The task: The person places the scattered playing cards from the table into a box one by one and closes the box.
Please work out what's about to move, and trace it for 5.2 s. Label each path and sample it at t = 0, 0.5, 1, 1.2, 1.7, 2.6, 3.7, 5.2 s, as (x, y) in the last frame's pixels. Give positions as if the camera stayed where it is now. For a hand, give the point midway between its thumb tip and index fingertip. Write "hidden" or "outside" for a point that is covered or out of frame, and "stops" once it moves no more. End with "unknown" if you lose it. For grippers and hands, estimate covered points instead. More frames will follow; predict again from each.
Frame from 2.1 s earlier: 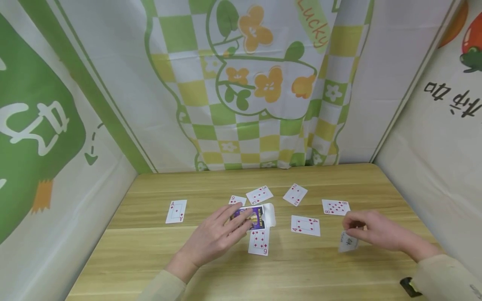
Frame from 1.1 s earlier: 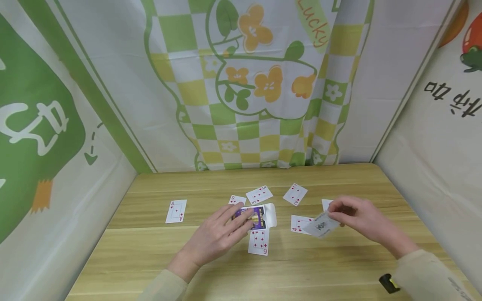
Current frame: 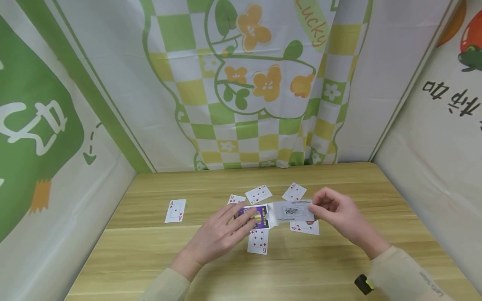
joker card: (293, 211) (289, 213) (287, 216) (286, 216) (284, 217) (279, 218) (276, 219) (274, 221)
right hand: (304, 205) (298, 210) (296, 213) (295, 213) (292, 215) (287, 215) (276, 219) (271, 224)

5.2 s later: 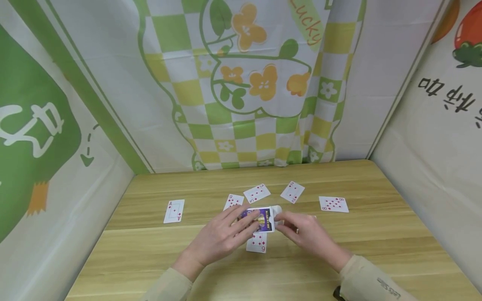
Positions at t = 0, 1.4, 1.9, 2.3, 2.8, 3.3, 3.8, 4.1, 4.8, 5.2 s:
right hand: (268, 223) (293, 217) (297, 218) (298, 221) (298, 220) (298, 222) stops

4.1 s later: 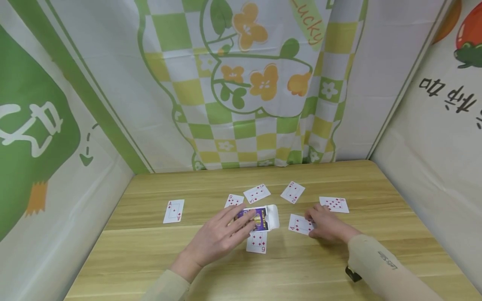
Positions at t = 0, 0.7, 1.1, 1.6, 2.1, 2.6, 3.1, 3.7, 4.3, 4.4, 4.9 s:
four of diamonds card: (303, 225) (302, 227) (303, 227) (303, 228) (302, 227) (302, 225) (301, 216) (300, 210) (294, 208) (292, 209) (289, 209)
right hand: (299, 225) (301, 226) (300, 225) (300, 222) (300, 219) (300, 216) (302, 208) (303, 202) (299, 201) (298, 201) (295, 203)

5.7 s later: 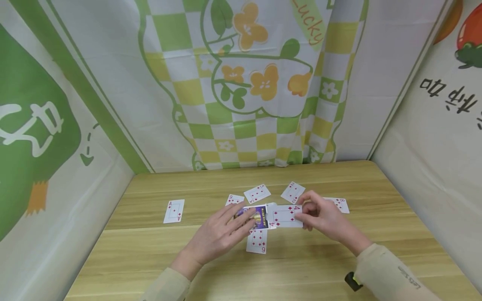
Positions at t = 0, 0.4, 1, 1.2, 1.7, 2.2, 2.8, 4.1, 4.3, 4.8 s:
four of diamonds card: (285, 216) (285, 217) (281, 216) (280, 216) (277, 217) (274, 216) (272, 216) hidden hidden hidden
right hand: (289, 210) (287, 211) (286, 210) (284, 212) (281, 213) (279, 212) (274, 216) (272, 219) (271, 220) (281, 218)

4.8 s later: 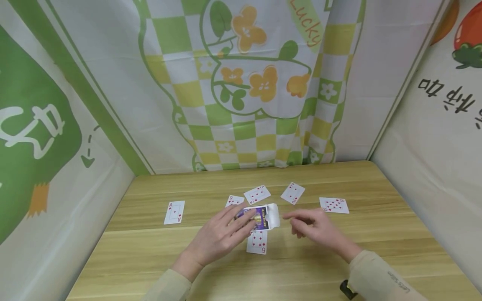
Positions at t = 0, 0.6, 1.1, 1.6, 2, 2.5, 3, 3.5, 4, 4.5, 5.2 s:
eight of diamonds card: (334, 205) (334, 205) (334, 205) (334, 205) (333, 205) (332, 206) (333, 210) (334, 214) (334, 216) (334, 218) (332, 211)
right hand: (280, 218) (302, 215) (318, 211) (326, 206) (327, 204) (325, 203) (326, 206) (327, 213) stops

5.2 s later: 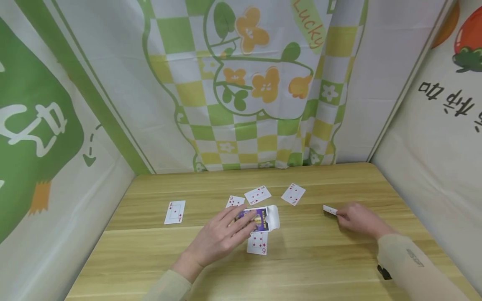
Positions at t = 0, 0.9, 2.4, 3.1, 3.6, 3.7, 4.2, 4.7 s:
eight of diamonds card: (333, 212) (336, 217) (334, 221) (337, 225) (333, 217) (332, 214) (324, 208) (313, 206)
right hand: (329, 216) (331, 218) (325, 214) (327, 221) (324, 209) (322, 208) (315, 201) (308, 199)

